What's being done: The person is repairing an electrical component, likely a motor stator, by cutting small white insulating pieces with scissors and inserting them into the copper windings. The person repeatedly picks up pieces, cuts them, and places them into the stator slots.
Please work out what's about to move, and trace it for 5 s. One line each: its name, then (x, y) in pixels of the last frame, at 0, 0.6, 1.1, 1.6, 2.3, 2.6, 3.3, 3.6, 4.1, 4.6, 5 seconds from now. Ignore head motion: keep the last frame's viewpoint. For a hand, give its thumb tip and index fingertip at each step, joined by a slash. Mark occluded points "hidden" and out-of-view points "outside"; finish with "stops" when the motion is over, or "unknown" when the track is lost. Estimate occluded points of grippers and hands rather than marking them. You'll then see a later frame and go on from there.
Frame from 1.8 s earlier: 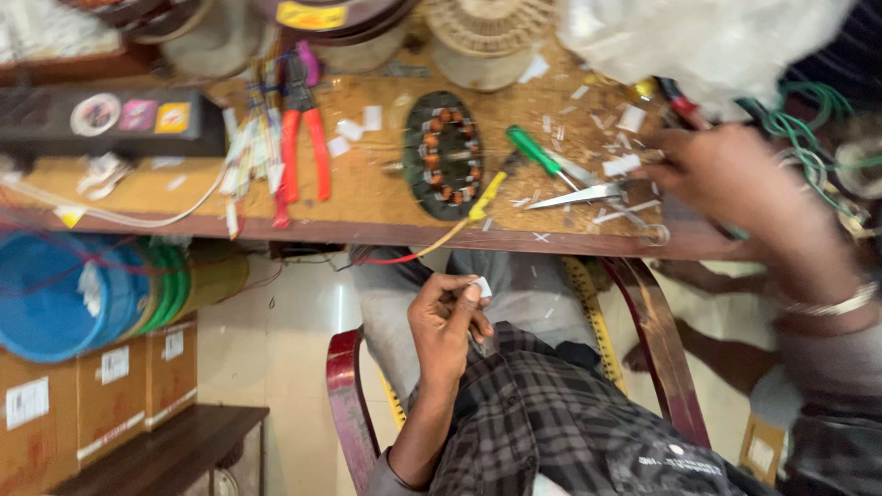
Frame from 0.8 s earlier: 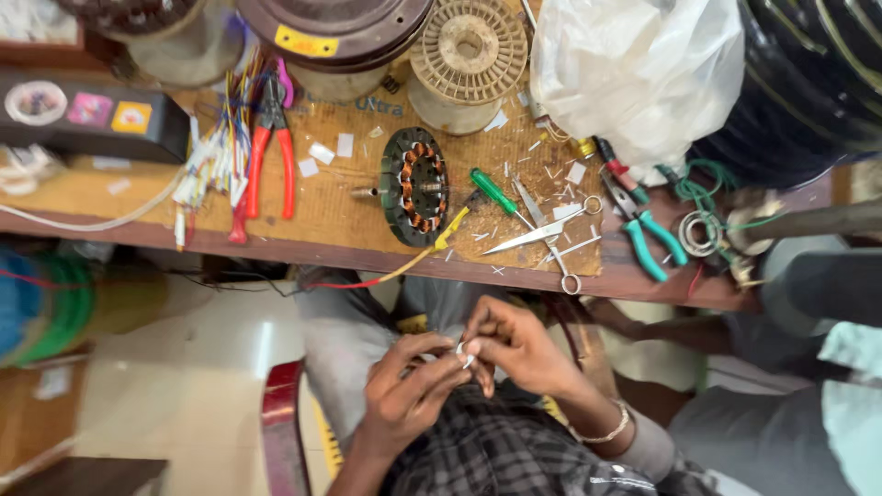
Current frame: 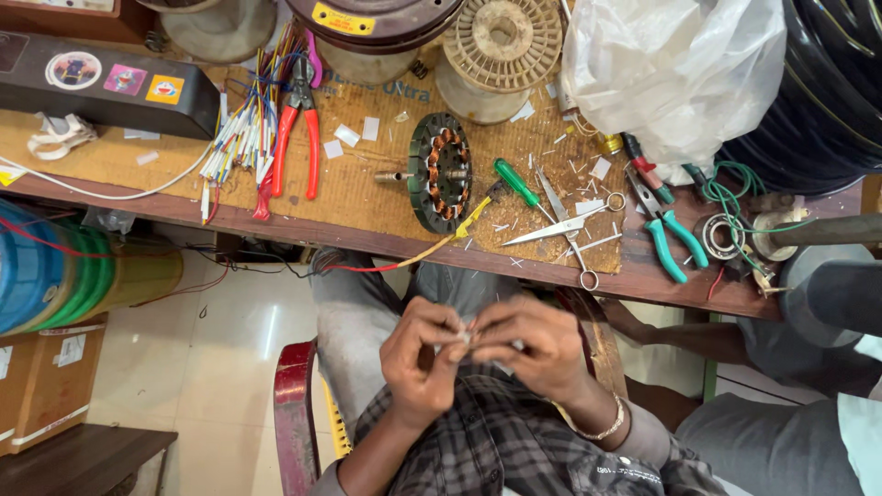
steel scissors: (569, 226) (569, 226) (569, 226) (569, 226) (569, 226) (569, 226) (590, 246) (581, 261) (642, 263) (505, 336) (502, 337)
small white insulating piece: (466, 335) hidden hidden (432, 186) (428, 174) stops
small white insulating piece: (347, 135) (347, 135) (347, 135) (347, 135) (350, 148) (350, 173) (351, 232) (437, 283) (489, 290) (502, 293) (491, 292)
left hand: (466, 339)/(453, 341) (421, 217)/(401, 173) (422, 215)/(400, 166) (433, 211)/(408, 168) (371, 194)/(367, 158) (394, 250)/(395, 225) (362, 232)/(362, 224) (438, 283)/(431, 247) (486, 281)/(489, 277) (502, 286)/(504, 280) (490, 285)/(492, 280)
right hand: (469, 348)/(480, 333) (425, 199)/(430, 186) (423, 199)/(425, 174) (433, 181)/(438, 167) (646, 195)/(648, 188) (620, 258)/(649, 201) (623, 292)/(663, 232) (596, 304)/(650, 237) (631, 316)/(622, 280) (534, 414)/(501, 353) (527, 411)/(500, 355)

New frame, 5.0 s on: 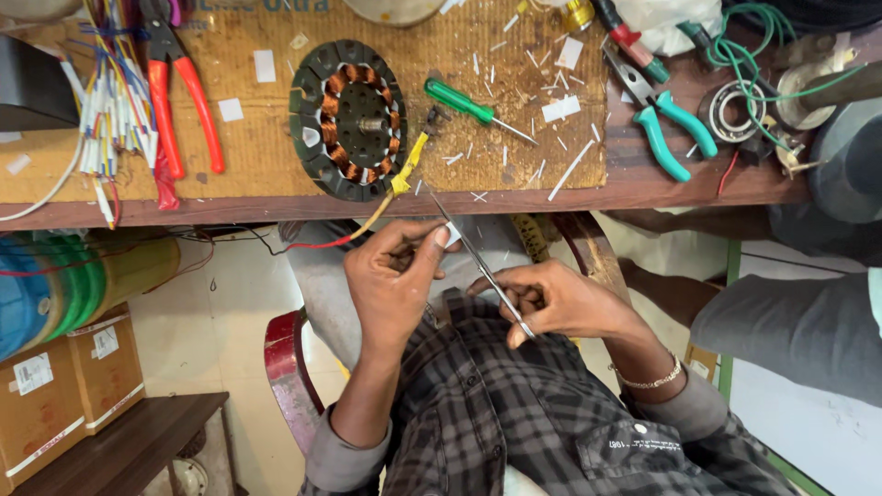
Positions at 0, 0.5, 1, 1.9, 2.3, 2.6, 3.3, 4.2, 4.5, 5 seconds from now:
steel scissors: (485, 270) (485, 277) (572, 77) (569, 53) stops
green stator with copper windings: (347, 121) (347, 121) (347, 121) (347, 121) (347, 121) (347, 121) (321, 127) (314, 127) (307, 160) (307, 160)
small white insulating piece: (451, 234) (454, 241) (441, 239) (455, 258) (400, 288) (383, 296) hidden (259, 143) (262, 186) (262, 186)
small white insulating piece: (265, 66) (265, 66) (265, 66) (265, 66) (265, 66) (265, 66) (265, 66) (265, 66) (265, 66) (267, 124)
left hand: (440, 232)/(443, 226) (442, 234)/(446, 236) (438, 238)/(443, 230) (449, 277)/(440, 247) (407, 283)/(395, 293) (384, 289)/(378, 288) (322, 178)/(288, 140) (332, 175)/(295, 124) (224, 119)/(213, 94) (275, 186)/(255, 116)
right hand: (506, 354)/(476, 297) (506, 349)/(484, 297) (618, 137)/(641, 82) (457, 235)/(450, 229) (423, 315)/(418, 283) (402, 290)/(414, 273) (309, 152)/(314, 135) (329, 152)/(310, 128) (451, 106)/(444, 90) (627, 114)/(634, 94)

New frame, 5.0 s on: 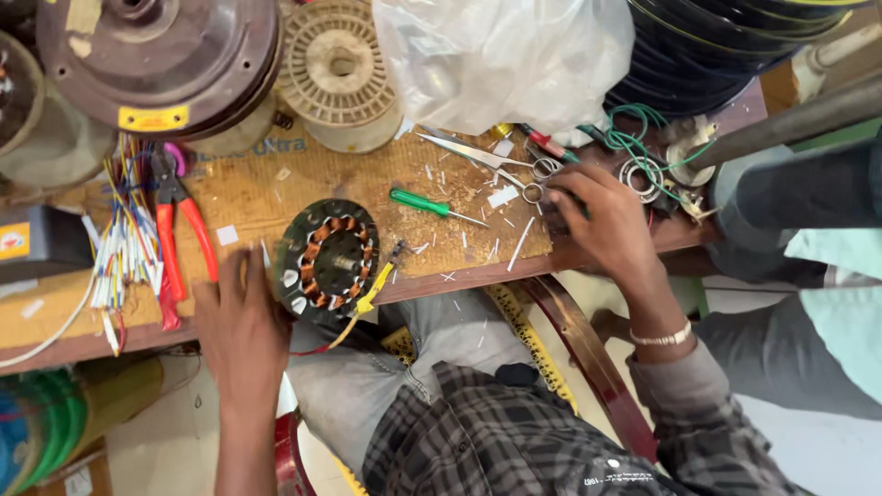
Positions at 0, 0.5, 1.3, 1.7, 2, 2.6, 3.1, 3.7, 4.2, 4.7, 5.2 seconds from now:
steel scissors: (496, 163) (487, 158) (429, 384) (413, 394) (408, 393) (457, 185) (447, 184) (431, 184) stops
green stator with copper windings: (328, 259) (328, 259) (328, 259) (328, 259) (328, 259) (328, 259) (328, 259) (328, 259) (328, 259) (313, 270) (290, 224)
small white insulating piece: (265, 254) (314, 299) (389, 369) (392, 357) (387, 358) (394, 343) (413, 290) (442, 309) (391, 357) (397, 283) (320, 228)
left hand: (276, 305)/(257, 250) (268, 329)/(265, 311) (364, 383)/(364, 369) (368, 376)/(369, 367) (359, 377)/(361, 367) (374, 369)/(373, 360) (390, 347)/(389, 344) (410, 401)/(389, 392) (377, 374)/(373, 381) (330, 311)/(270, 292) (311, 255)/(279, 215)
right hand: (554, 195)/(555, 180) (517, 189)/(510, 151) (474, 448)/(432, 405) (461, 459)/(416, 418) (464, 448)/(437, 421) (510, 185)/(518, 162) (426, 250)/(417, 241) (428, 318)/(427, 310) (383, 393)/(381, 377) (386, 308)/(389, 300) (307, 248)/(307, 235)

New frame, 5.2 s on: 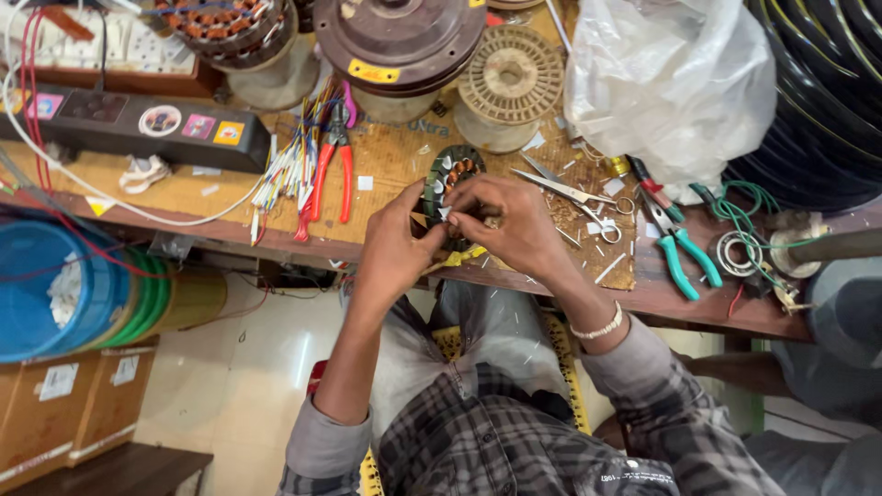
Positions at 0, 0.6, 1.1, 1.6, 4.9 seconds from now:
small white insulating piece: (445, 214) hidden hidden (447, 189) hidden
left hand: (445, 227)/(433, 187) (449, 205)/(438, 161) (458, 227)/(429, 180) (455, 232)/(427, 181) unknown
right hand: (453, 217)/(457, 208) (441, 194)/(447, 178) (451, 193)/(447, 174) (450, 185)/(450, 167) (733, 199)/(706, 202)

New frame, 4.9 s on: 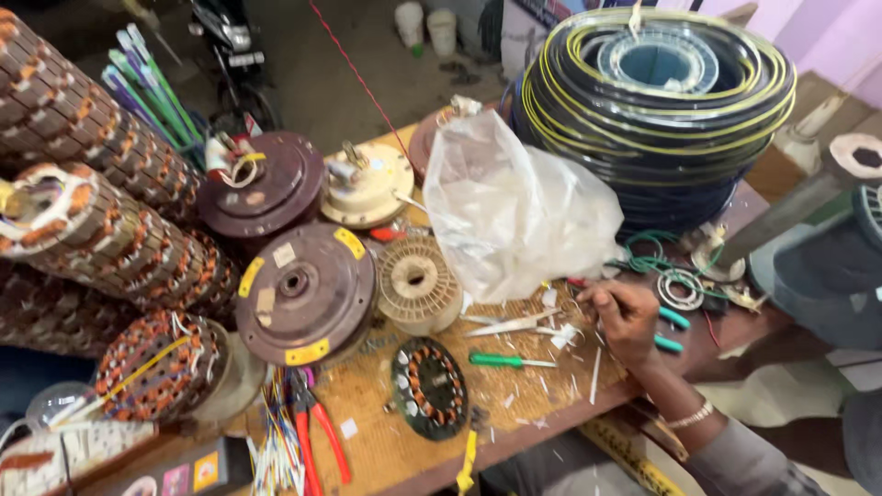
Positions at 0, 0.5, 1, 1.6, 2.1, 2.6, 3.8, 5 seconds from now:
steel scissors: (531, 324) (531, 324) (531, 324) (531, 324) (531, 324) (531, 324) (531, 324) (579, 401)
small white insulating piece: hidden hidden hidden hidden hidden hidden outside (495, 482)
bunch of white insulating pieces: hidden hidden hidden outside (316, 415) (330, 432) stops
right hand: (592, 281)/(580, 289) (604, 271)/(579, 284) (594, 279)/(578, 296) (543, 341)/(527, 344) (525, 326)/(527, 336) (520, 334)/(522, 340) (544, 343)/(530, 313) (619, 457)/(592, 438)

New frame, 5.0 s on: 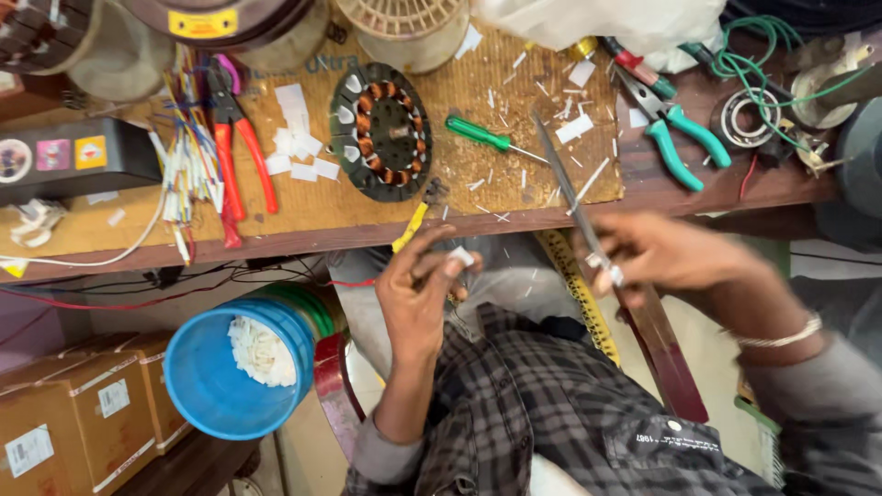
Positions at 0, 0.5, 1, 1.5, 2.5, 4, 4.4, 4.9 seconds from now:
steel scissors: (579, 214) (512, 286) (510, 285) (505, 294) (529, 251) (551, 141) stops
small white insulating piece: (460, 258) (479, 236) (477, 241) (467, 250) (482, 244) (456, 314) (450, 301) (348, 185)
left hand: (453, 264)/(451, 246) (468, 234)/(467, 226) (467, 241)/(467, 231) (458, 250)/(456, 242) (467, 237)/(468, 232) (453, 327)/(443, 323) (441, 305)/(431, 301) (371, 197)/(325, 174)
right hand: (599, 283)/(577, 254) (537, 364)/(497, 310) (536, 363)/(513, 319) (529, 371)/(509, 328) (536, 311)/(526, 266) (468, 317)/(470, 298) (458, 304)/(462, 292) (348, 184)/(341, 165)

